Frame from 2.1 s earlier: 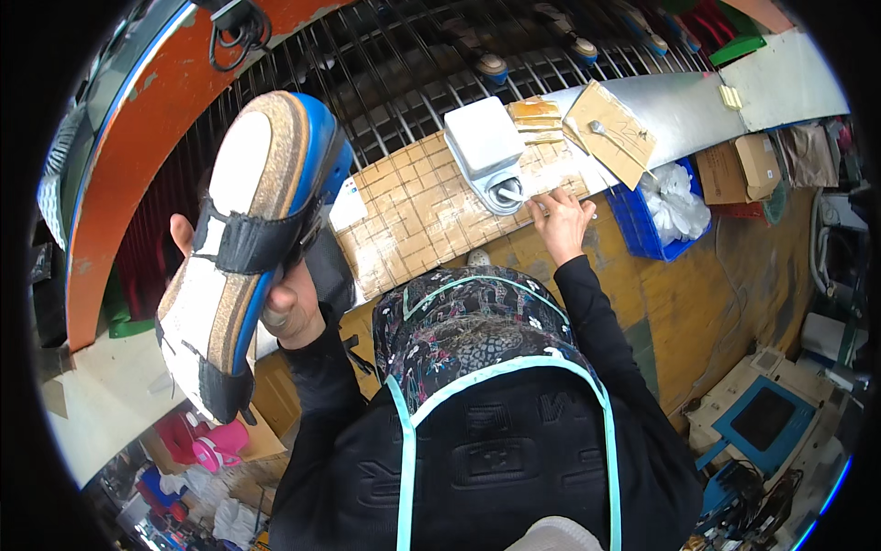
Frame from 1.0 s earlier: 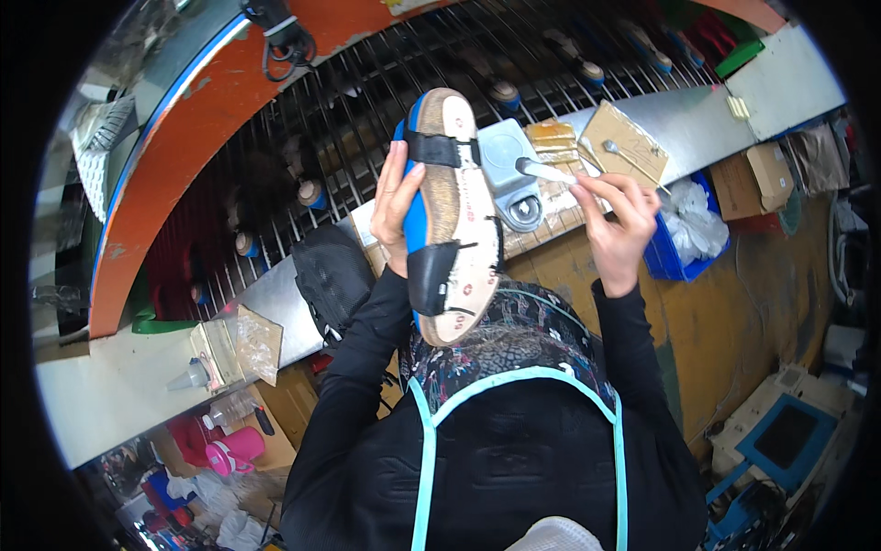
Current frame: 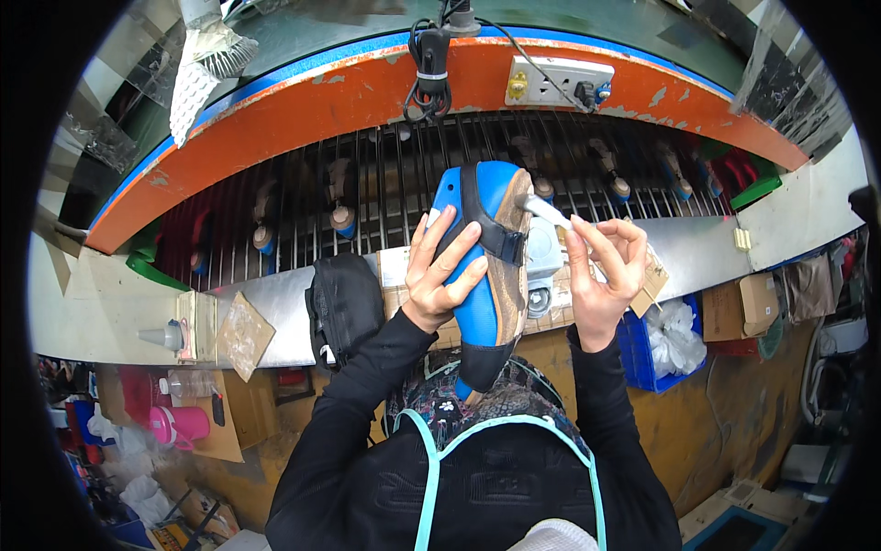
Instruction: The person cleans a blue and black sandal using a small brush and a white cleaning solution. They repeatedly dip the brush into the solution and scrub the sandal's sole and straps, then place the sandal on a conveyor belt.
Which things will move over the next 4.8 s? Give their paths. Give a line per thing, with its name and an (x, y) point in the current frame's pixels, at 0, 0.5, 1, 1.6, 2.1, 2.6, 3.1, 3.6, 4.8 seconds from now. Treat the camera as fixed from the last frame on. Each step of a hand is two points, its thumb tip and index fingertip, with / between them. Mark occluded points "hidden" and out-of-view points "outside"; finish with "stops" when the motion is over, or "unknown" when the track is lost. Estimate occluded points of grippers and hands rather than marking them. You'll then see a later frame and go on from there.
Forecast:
black-strapped sandal on blue last: (489, 273) (489, 265) (500, 262) (504, 262) (497, 255) (493, 250) (487, 251) (487, 249) (458, 245)
small white-handled brush: (551, 214) (545, 230) (553, 227) (548, 250) (555, 256) (542, 287) (535, 248) (533, 243) (520, 262)
left hand: (484, 267)/(485, 261) (487, 260)/(490, 248) (497, 260)/(501, 248) (507, 258)/(506, 238) (499, 241)/(478, 221) (496, 244)/(490, 231) (487, 248)/(490, 241) (486, 244)/(488, 238) (457, 227)/(440, 208)
right hand: (565, 238)/(576, 220) (563, 245)/(568, 229) (574, 246)/(579, 228) (574, 258)/(578, 241) (569, 274)/(570, 256) (551, 300)/(554, 282) (554, 272)/(561, 254) (558, 263)/(567, 244) (530, 282)/(533, 269)

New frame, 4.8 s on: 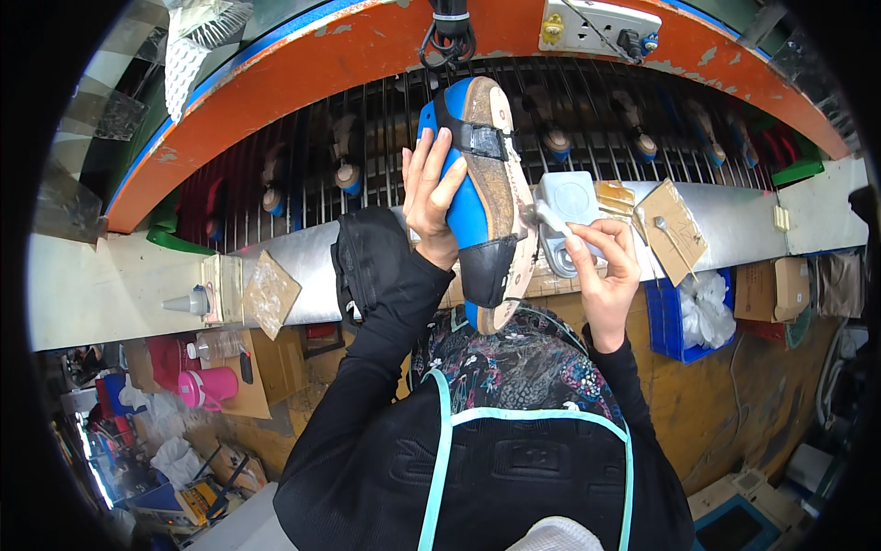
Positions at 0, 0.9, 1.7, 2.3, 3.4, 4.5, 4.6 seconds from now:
black-strapped sandal on blue last: (487, 201) (472, 181) (493, 169) (487, 180) (496, 201) (508, 221) (508, 220)
small white-handled brush: (555, 222) (529, 227) (546, 186) (538, 238) (527, 217) (532, 195) (533, 194)
left hand: (486, 181)/(467, 161) (476, 169)/(451, 139) (487, 160)/(469, 127) (466, 173)/(461, 137) (489, 191)/(476, 159) (509, 296)/(522, 242) (508, 297)/(524, 242)
right hand: (565, 244)/(569, 229) (544, 240)/(546, 222) (558, 205)/(561, 191) (552, 253)/(551, 239) (541, 227)/(542, 209) (552, 202)/(550, 185) (553, 201)/(552, 185)

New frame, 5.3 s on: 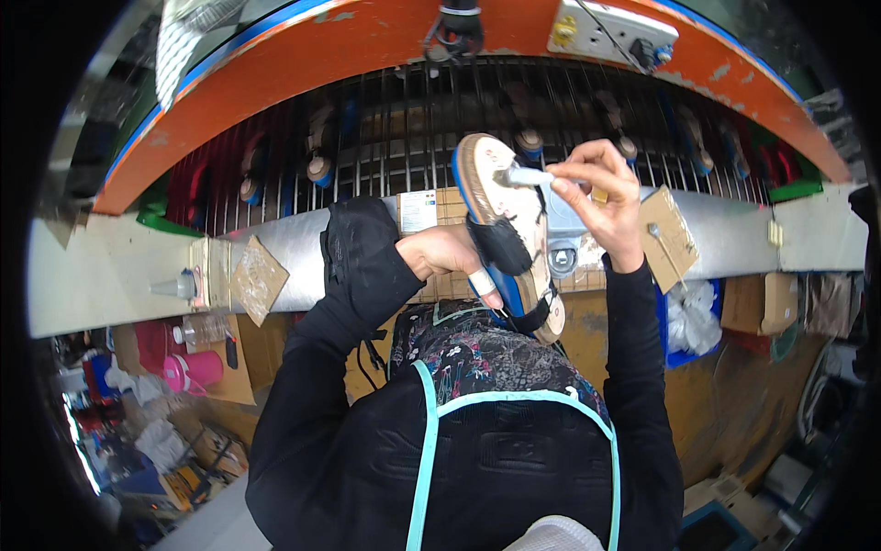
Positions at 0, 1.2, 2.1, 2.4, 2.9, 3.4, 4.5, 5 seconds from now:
black-strapped sandal on blue last: (509, 237) (432, 233) (484, 232) (476, 225) (481, 225) (479, 224) (486, 195) (487, 200)
small white-handled brush: (531, 176) (575, 284) (522, 194) (510, 177) (512, 211) (515, 214) (521, 234) (534, 230)
left hand: (492, 308)/(528, 264) (383, 198)/(452, 204) (475, 229)/(483, 203) (465, 224)/(475, 194) (451, 181)/(492, 194) (442, 170)/(491, 175) (460, 148)/(491, 153) (456, 147)/(495, 151)
right hand: (555, 191)/(555, 174) (577, 281)/(571, 286) (542, 218)/(546, 198) (534, 196)/(538, 177) (541, 212)/(542, 193) (534, 233)/(538, 216) (542, 251)/(546, 232) (555, 236)/(559, 219)

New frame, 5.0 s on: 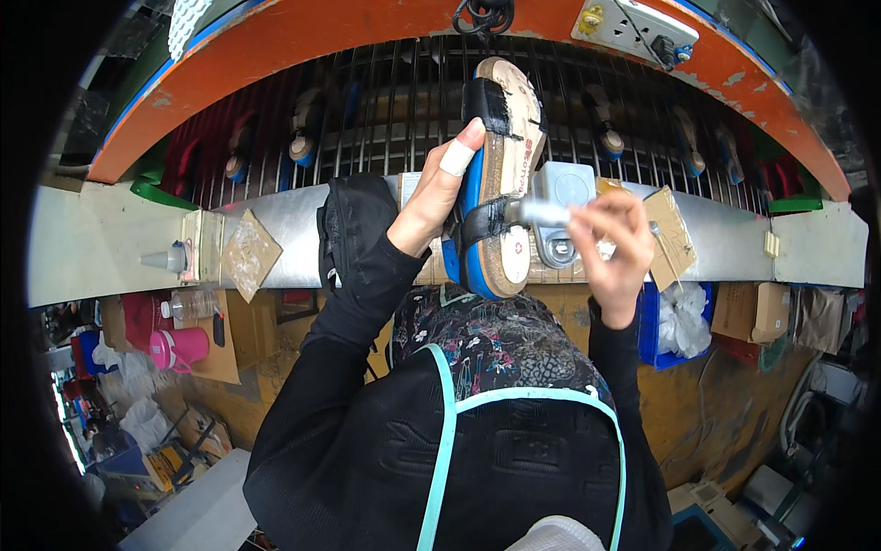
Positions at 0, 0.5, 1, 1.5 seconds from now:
black-strapped sandal on blue last: (497, 179) (452, 175) (448, 178) (461, 194)
small white-handled brush: (544, 212) (515, 253) (496, 219) (503, 237)
left hand: (472, 123)/(508, 133) (420, 124)/(453, 139) (423, 127)/(449, 142) (451, 119)/(485, 140)
right hand: (564, 221)/(570, 203) (536, 267)/(537, 252) (522, 239)/(524, 221) (529, 239)/(524, 222)

